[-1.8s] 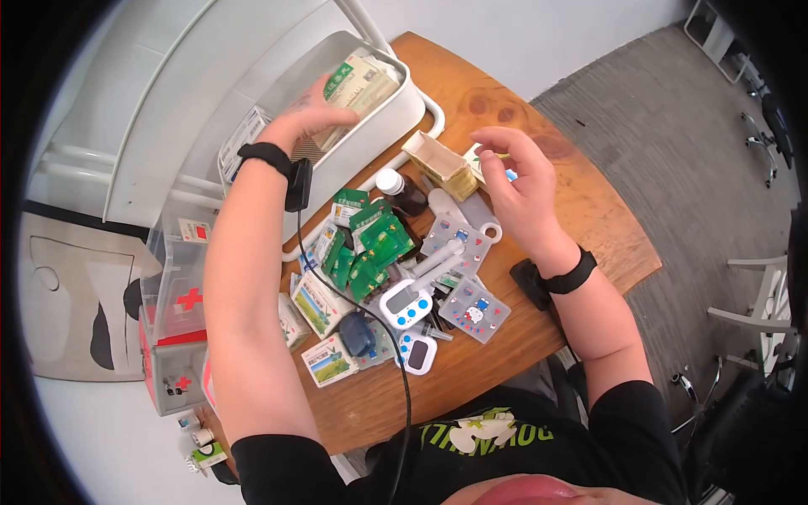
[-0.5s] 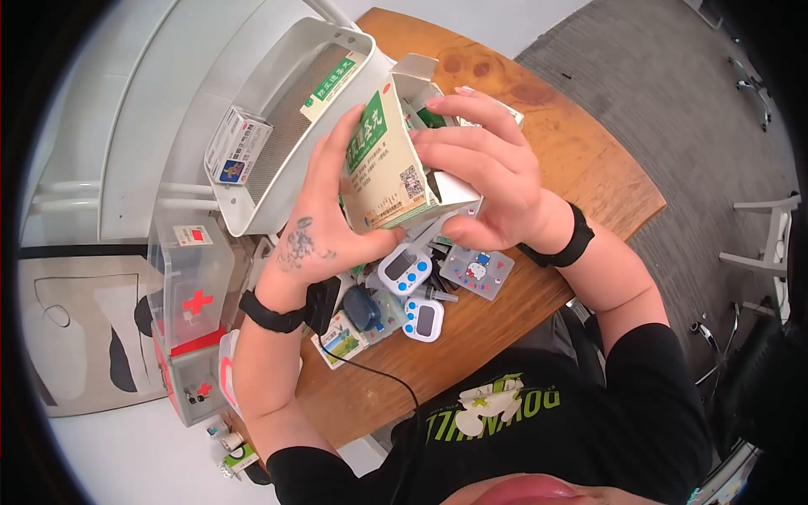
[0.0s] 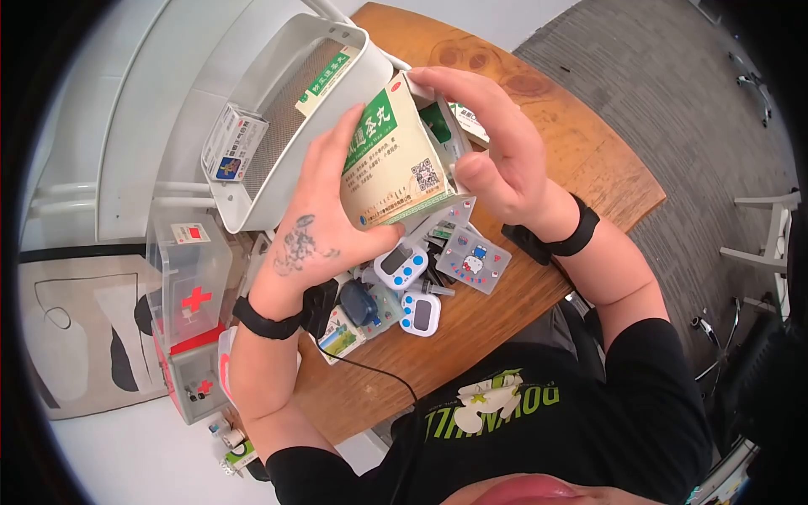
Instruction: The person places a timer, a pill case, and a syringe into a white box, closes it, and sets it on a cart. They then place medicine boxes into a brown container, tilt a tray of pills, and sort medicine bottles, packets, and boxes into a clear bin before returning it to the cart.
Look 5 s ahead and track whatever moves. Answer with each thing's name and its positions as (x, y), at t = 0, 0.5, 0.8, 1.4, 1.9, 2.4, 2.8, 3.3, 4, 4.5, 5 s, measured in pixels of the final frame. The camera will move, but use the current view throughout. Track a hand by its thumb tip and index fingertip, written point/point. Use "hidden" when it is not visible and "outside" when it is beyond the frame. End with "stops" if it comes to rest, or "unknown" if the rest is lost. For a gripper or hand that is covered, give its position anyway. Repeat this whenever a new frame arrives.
cream and green medicine box: (398, 154) (406, 145) (389, 134) (276, 82) (332, 55) (327, 64) stops
left hand: (393, 223)/(360, 107) (391, 209)/(357, 100) (383, 197)/(346, 93) (280, 110)/(253, 70) (337, 78)/(310, 56) (323, 95)/(297, 78) (323, 83)/(296, 78) (313, 79)/(317, 87) (266, 84)/(263, 91) (255, 313)/(234, 273) (303, 349)/(298, 333)
right hand: (461, 162)/(434, 73) (470, 144)/(424, 64) (505, 123)/(447, 42) (491, 92)/(446, 47) (462, 100)/(434, 67) (439, 115)/(417, 86) (433, 116)/(415, 96) (435, 116)/(414, 97) (439, 111)/(417, 97) (428, 125)/(411, 115) (333, 259)/(327, 241)

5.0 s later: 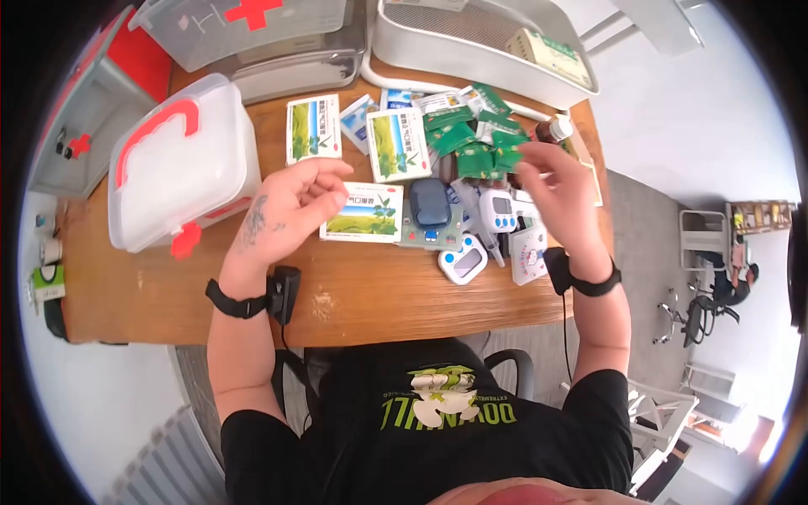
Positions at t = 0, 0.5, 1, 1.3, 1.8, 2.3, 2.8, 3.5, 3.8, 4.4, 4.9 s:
white medicine box with landscape picture: (398, 144) (392, 142) (370, 137) (371, 134) (371, 140) (407, 96) (456, 3) outside outside hidden hidden
left hand: (338, 195)/(346, 172) (360, 238)/(364, 194) (363, 236)/(370, 192) (367, 237)/(371, 193) (369, 240)/(373, 193) (369, 240)/(377, 193) (369, 242)/(376, 190) (368, 239)/(375, 188) (365, 242)/(373, 188) (349, 237)/(362, 176) (348, 226)/(357, 168)
right hand: (520, 166)/(520, 150) (400, 144)/(433, 144) (384, 143)/(396, 122) (386, 136)/(401, 109) (392, 149)/(391, 122) (434, 113)/(434, 84) (468, 8)/outside outside outside (438, 66)/(443, 58) (380, 192)/(373, 166)

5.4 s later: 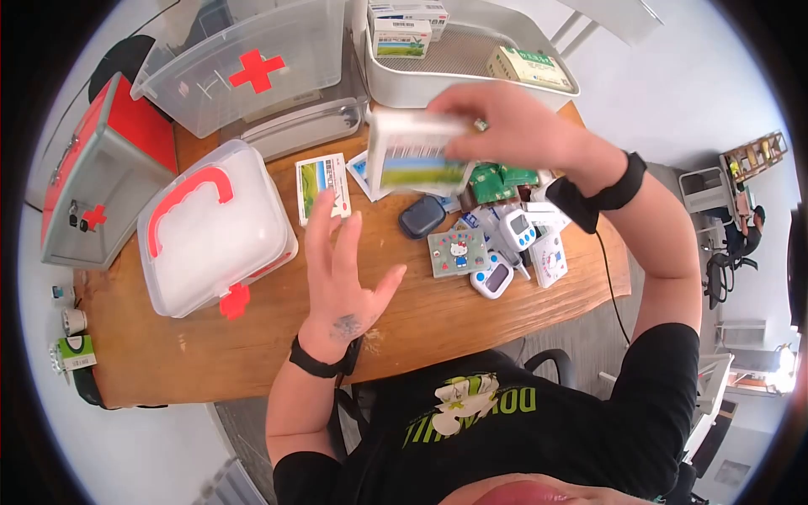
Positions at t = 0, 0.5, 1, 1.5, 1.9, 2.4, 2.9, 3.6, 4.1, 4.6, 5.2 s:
white medicine box with landscape picture: (420, 153) (424, 46) (406, 47) stops
white medicine box with landscape picture: (322, 187) (322, 187) (322, 187) (322, 187) (329, 187) (330, 192) (391, 140) (416, 60) (415, 59) (429, 56) (429, 56)
left hand: (397, 263)/(365, 213) (395, 264)/(378, 206) (395, 265)/(383, 207) (360, 246)/(335, 197) (358, 235)/(309, 197) (352, 234)/(329, 208) (345, 237)/(324, 208) (364, 243)/(349, 211) (368, 246)/(355, 211) (373, 245)/(361, 212) (370, 234)/(360, 208)
right hand: (452, 149)/(435, 116) (441, 46)/(434, 26) (423, 47)/(427, 24) (378, 117)/(369, 99) (343, 199)/(359, 191) (343, 192)/(335, 158) (424, 140)/(390, 89) (439, 61)/(421, 47) (429, 46)/(417, 31) (588, 110)/(576, 109) (601, 172)/(590, 167)

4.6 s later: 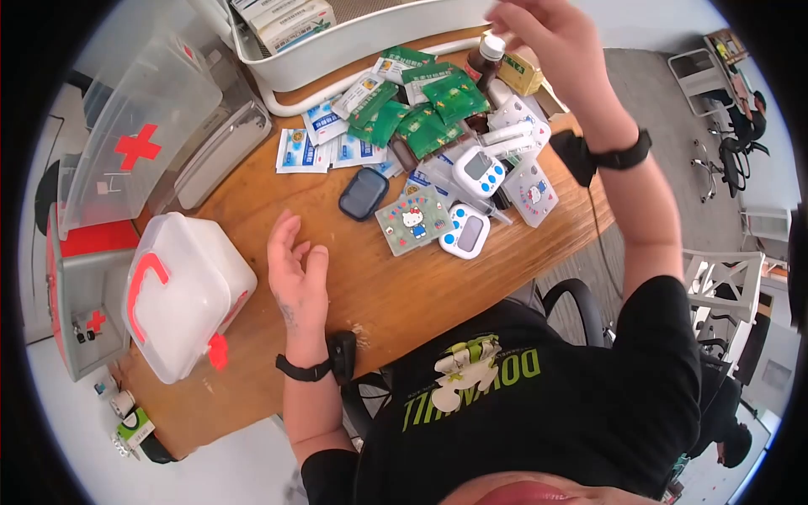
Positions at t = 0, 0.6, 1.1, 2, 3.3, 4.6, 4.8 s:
white first-aid box with clear lid and red handle: (189, 297) (189, 297) (189, 297) (189, 297) (192, 287) (245, 268) (250, 269)
left hand: (317, 248)/(294, 218) (312, 236)/(295, 212) (336, 225)/(315, 193) (254, 314)/(201, 281) (226, 320)/(178, 293) (292, 352)/(239, 315) (298, 344)/(244, 318)
right hand: (506, 0)/(492, 4) (566, 73)/(550, 70) (569, 76)/(554, 91) (569, 79)/(553, 78) (565, 79)/(553, 86) (555, 80)/(542, 84) (561, 80)/(547, 83)

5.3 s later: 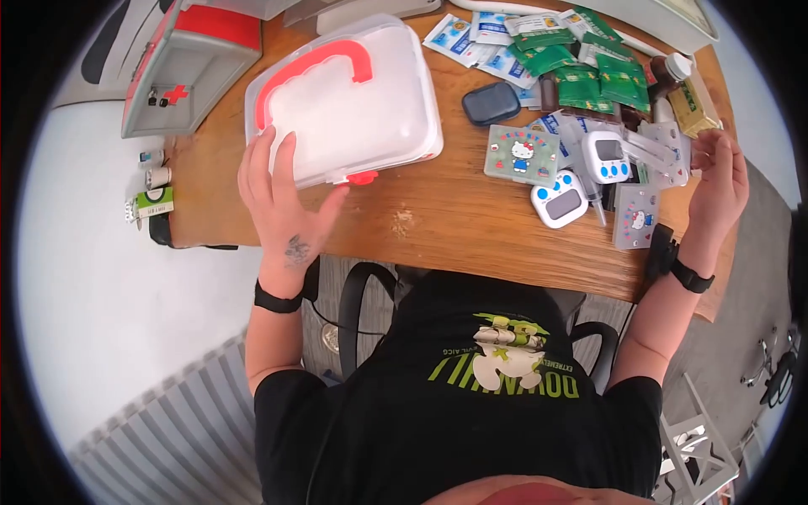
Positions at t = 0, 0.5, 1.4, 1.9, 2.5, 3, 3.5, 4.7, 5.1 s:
white first-aid box with clear lid and red handle: (343, 104) (336, 115) (345, 144) (377, 136) (394, 142) (389, 147) (361, 144) stops
clear Hello Kitty pill case: (662, 153) (662, 153) (662, 153) (662, 153) (662, 153) (662, 153) (662, 153) (719, 214) (691, 250)
greenish Hello Kitty pill case: (521, 155) (521, 155) (521, 155) (521, 155) (521, 155) (522, 155) (484, 165) (494, 172) (494, 172)
left hand: (335, 184)/(290, 131) (300, 177)/(247, 132) (281, 199)/(220, 162) (191, 144)/(201, 113) (265, 85)/(281, 64) (278, 101)/(289, 74) (260, 107)/(277, 84) (259, 106)/(281, 85) (292, 139)/(280, 96)
right hand: (722, 138)/(711, 127) (741, 164)/(728, 145) (437, 146)/(422, 46) (476, 87)/outside (607, 208)/(612, 174) (539, 179)/(530, 146) (499, 208)/(499, 171) (707, 238)/(734, 184) (675, 272)/(712, 242)

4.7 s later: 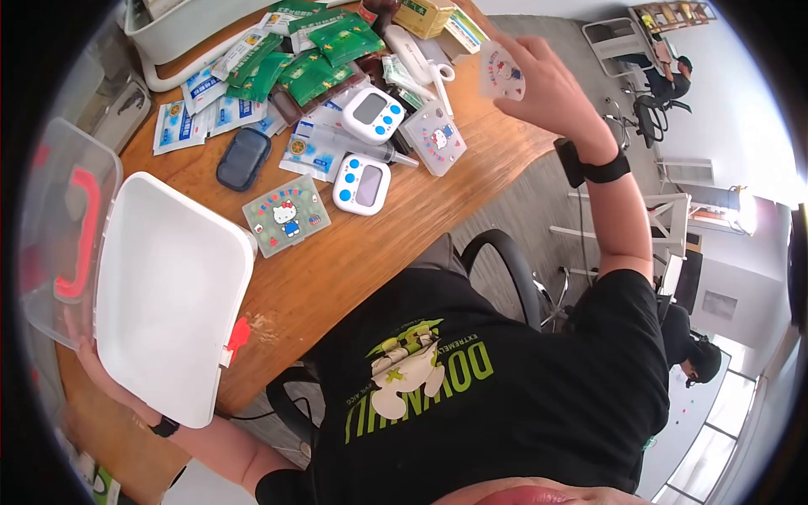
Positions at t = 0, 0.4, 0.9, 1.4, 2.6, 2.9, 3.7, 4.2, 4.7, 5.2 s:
white first-aid box with clear lid and red handle: (170, 297) (172, 297) (167, 297) (183, 288) (164, 330) (175, 314) (181, 294) (171, 302) stops
clear Hello Kitty pill case: (501, 72) (498, 118) (506, 119) (420, 62) (175, 320) (168, 326) stops
bunch of green medicine packets: (328, 56) (328, 56) (328, 56) (328, 56) (328, 56) (328, 56) (328, 56) (328, 56) (323, 60) (294, 88)
left hand: (79, 342)/(78, 303) (121, 352)/(81, 320) (101, 349)/(73, 312) (101, 318)/(89, 289) (81, 337)/(71, 320) (86, 336)/(74, 311) (87, 339)/(80, 308) (82, 344)/(75, 304) (82, 338)/(68, 295) (81, 329)/(72, 288)
right hand: (506, 97)/(499, 39) (499, 145)/(510, 96) (516, 138)/(507, 89) (456, 113)/(437, 38) (206, 326)/(201, 309) (158, 327)/(153, 323) (338, 203)/(322, 190) (452, 96)/(451, 83) (350, 62)/(346, 41) (320, 138)/(296, 90)

